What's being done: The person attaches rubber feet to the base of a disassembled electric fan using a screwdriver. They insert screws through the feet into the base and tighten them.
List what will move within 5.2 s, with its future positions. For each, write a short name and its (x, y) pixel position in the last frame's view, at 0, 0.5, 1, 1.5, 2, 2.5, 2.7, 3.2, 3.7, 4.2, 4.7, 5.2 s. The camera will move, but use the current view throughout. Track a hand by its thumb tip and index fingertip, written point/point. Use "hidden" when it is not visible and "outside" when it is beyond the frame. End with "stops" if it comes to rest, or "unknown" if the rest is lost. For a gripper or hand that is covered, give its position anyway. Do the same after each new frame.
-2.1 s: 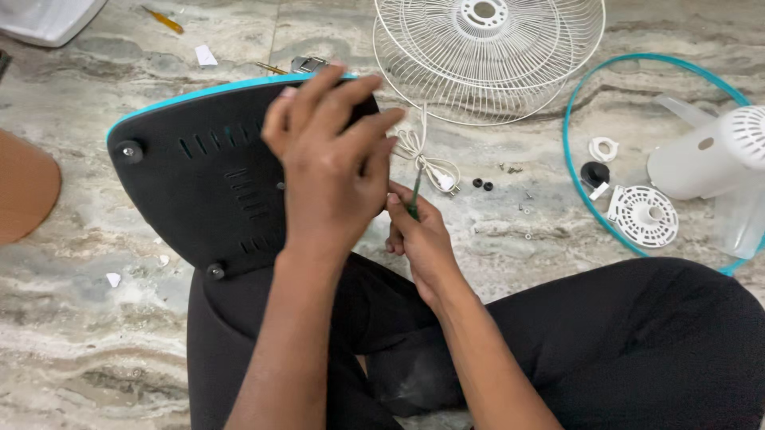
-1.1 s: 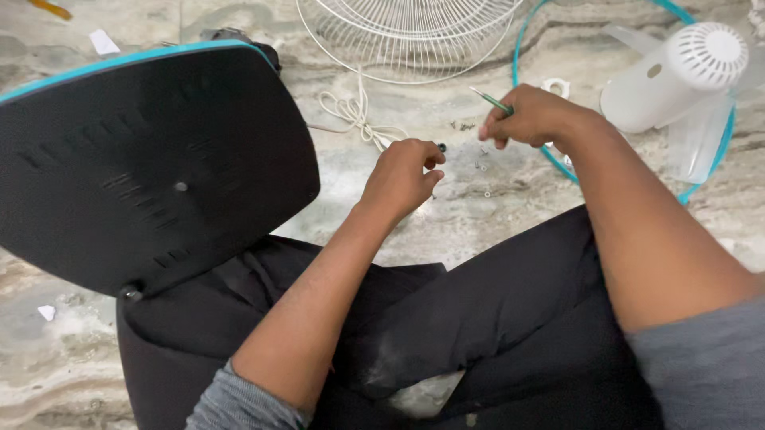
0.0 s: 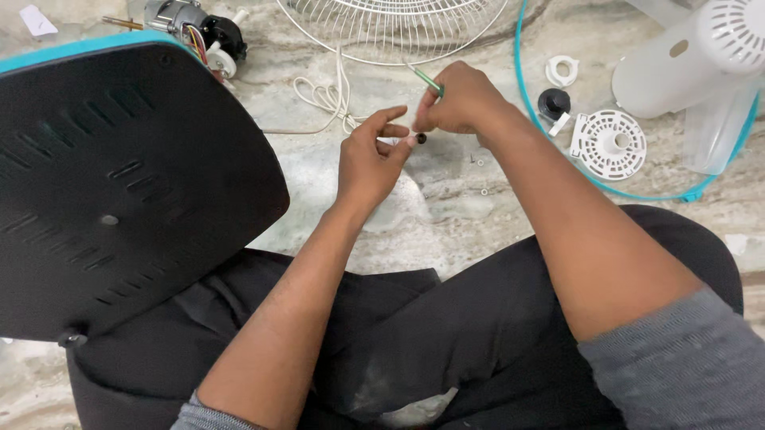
green-handled screwdriver: (433, 85) (443, 76) (484, 96) (491, 90) (481, 101) (482, 115) (482, 114) (484, 102) (489, 111) (476, 122) (497, 54) (443, 70)
small black rubber foot: (404, 149) (416, 146) (428, 142) (431, 140) (435, 143) (432, 142) (433, 142) (433, 142) (432, 142) (431, 143) (423, 129) (406, 121)
small metal washer: (479, 161) (479, 161) (479, 161) (479, 161) (479, 161) (479, 161) (479, 161) (479, 161) (479, 161) (473, 138) (466, 109) (409, 112)
left hand: (412, 144)/(405, 112) (415, 134)/(411, 118) (435, 154)/(430, 134) (436, 150)/(434, 134) (438, 151)/(436, 134) (437, 149)/(434, 134) (437, 150)/(434, 134) (437, 151)/(433, 136) (437, 151)/(434, 134) (435, 151)/(431, 136) (421, 141)/(419, 118) (409, 128)/(407, 111)
right hand: (425, 124)/(432, 120) (423, 125)/(431, 115) (491, 147)/(508, 123) (496, 139)/(512, 114) (497, 141)/(502, 124) (494, 160)/(502, 150) (494, 160)/(506, 141) (484, 149)/(508, 121) (491, 161)/(513, 133) (498, 156)/(499, 139) (464, 110)/(478, 97) (417, 116)/(417, 107)

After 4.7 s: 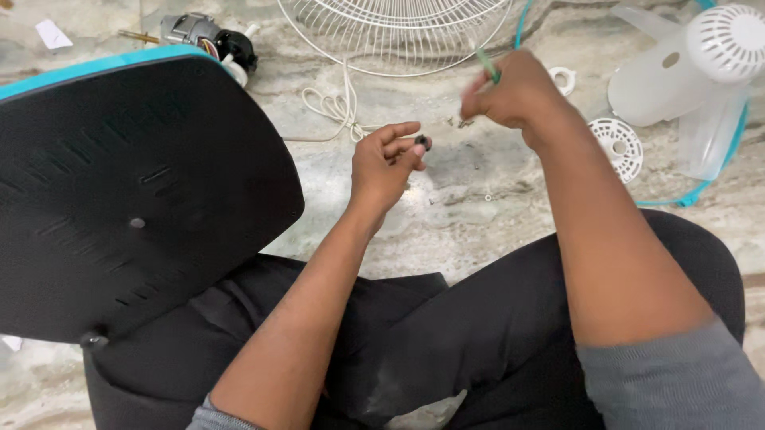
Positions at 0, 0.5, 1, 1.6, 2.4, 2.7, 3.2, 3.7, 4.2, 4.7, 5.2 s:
green-handled screwdriver: (491, 69) (440, 85) (434, 86) (427, 88) (432, 87) (435, 88) (432, 88) (427, 91) (411, 103) (422, 95) (425, 92)
small black rubber foot: (421, 141) (404, 133) (403, 133) (399, 130) (400, 131) (402, 129) (402, 125) (398, 130) (393, 129) stops
small metal washer: (463, 122) (408, 125) (408, 133) (402, 129) hidden hidden (403, 127) (399, 132) (395, 128) (392, 124) hidden
left hand: (419, 152)/(417, 130) (407, 140)/(405, 124) (407, 143)/(404, 126) (406, 137)/(403, 122) (402, 138)/(400, 124) (405, 138)/(402, 124) (402, 134)/(399, 124) (398, 136)/(397, 126) (392, 134)/(390, 128) (393, 135)/(390, 118) (388, 135)/(387, 126)
right hand: (460, 122)/(474, 110) (415, 129)/(415, 120) (415, 139)/(414, 118) (412, 134)/(412, 127) (409, 139)/(412, 126) (412, 136)/(415, 126) (410, 135)/(408, 126) (408, 137)/(408, 128) (400, 136)/(401, 131) (398, 132)/(398, 123) (394, 133)/(398, 126)

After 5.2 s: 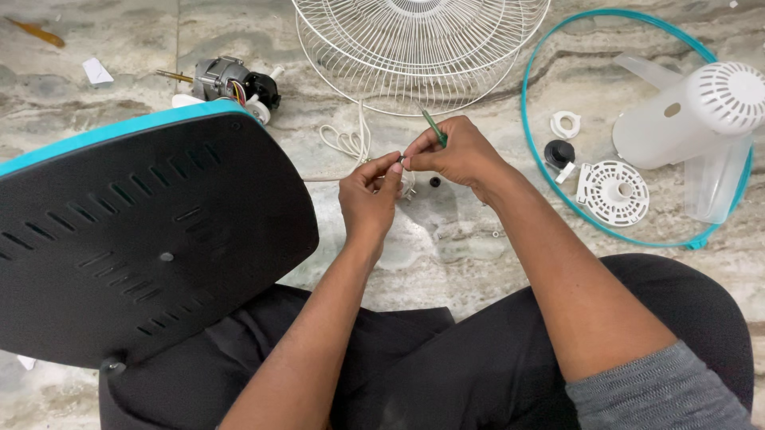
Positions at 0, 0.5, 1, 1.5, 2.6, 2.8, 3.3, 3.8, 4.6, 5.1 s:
green-handled screwdriver: (436, 130) (432, 132) (433, 132) (418, 136) (415, 133) (415, 134) (413, 134) (409, 141) (415, 137) (412, 143)
small black rubber foot: (402, 159) (399, 166) (401, 164) (387, 163) (381, 161) (381, 161) (380, 164) (386, 172) (379, 165) (379, 166)
left hand: (399, 169)/(398, 159) (399, 171)/(401, 160) (402, 172)/(393, 154) (386, 168)/(388, 159) (378, 162)/(381, 156) (379, 161)/(382, 156) (381, 165)/(381, 159) stops
right hand: (405, 167)/(410, 161) (409, 171)/(408, 166) (402, 171)/(409, 165) (415, 150)/(407, 130) (409, 121)/(406, 132) (408, 125)/(406, 135) (403, 128)/(403, 135) (397, 141)/(402, 146) (394, 146)/(397, 149) (394, 152)/(395, 151)

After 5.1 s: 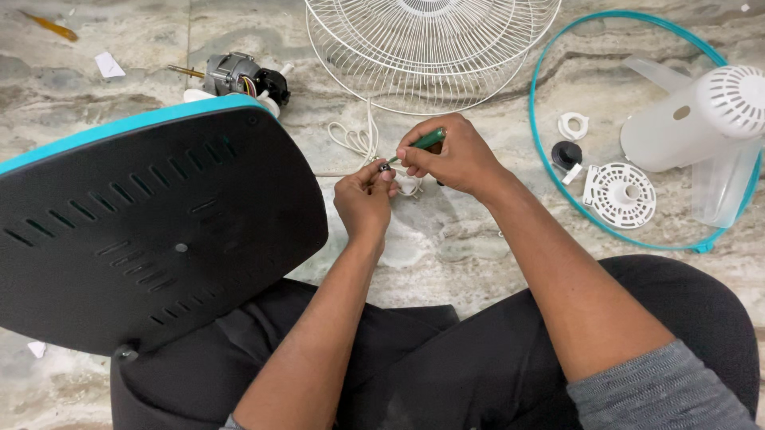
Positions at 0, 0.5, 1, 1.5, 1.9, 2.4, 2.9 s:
green-handled screwdriver: (418, 146) (416, 151) (417, 146) (419, 147) (437, 131) (495, 146) (479, 156)
small black rubber foot: (385, 167) (383, 171) (381, 167) (384, 168) (402, 173) (434, 180) (439, 185)
small metal washer: (385, 167) (383, 167) (381, 167) (384, 168) (402, 173) (434, 180) (439, 185)
left hand: (389, 172)/(387, 161) (384, 176)/(383, 162) (382, 172)/(381, 158) (383, 174)/(381, 159) (406, 178)/(403, 166) (440, 190)/(434, 175) (445, 197)/(440, 182)
right hand: (400, 154)/(401, 153) (402, 159)/(401, 161) (405, 154)/(402, 155) (404, 157)/(404, 159) (416, 131)/(428, 145) (497, 174)/(513, 162) (482, 187)/(500, 164)

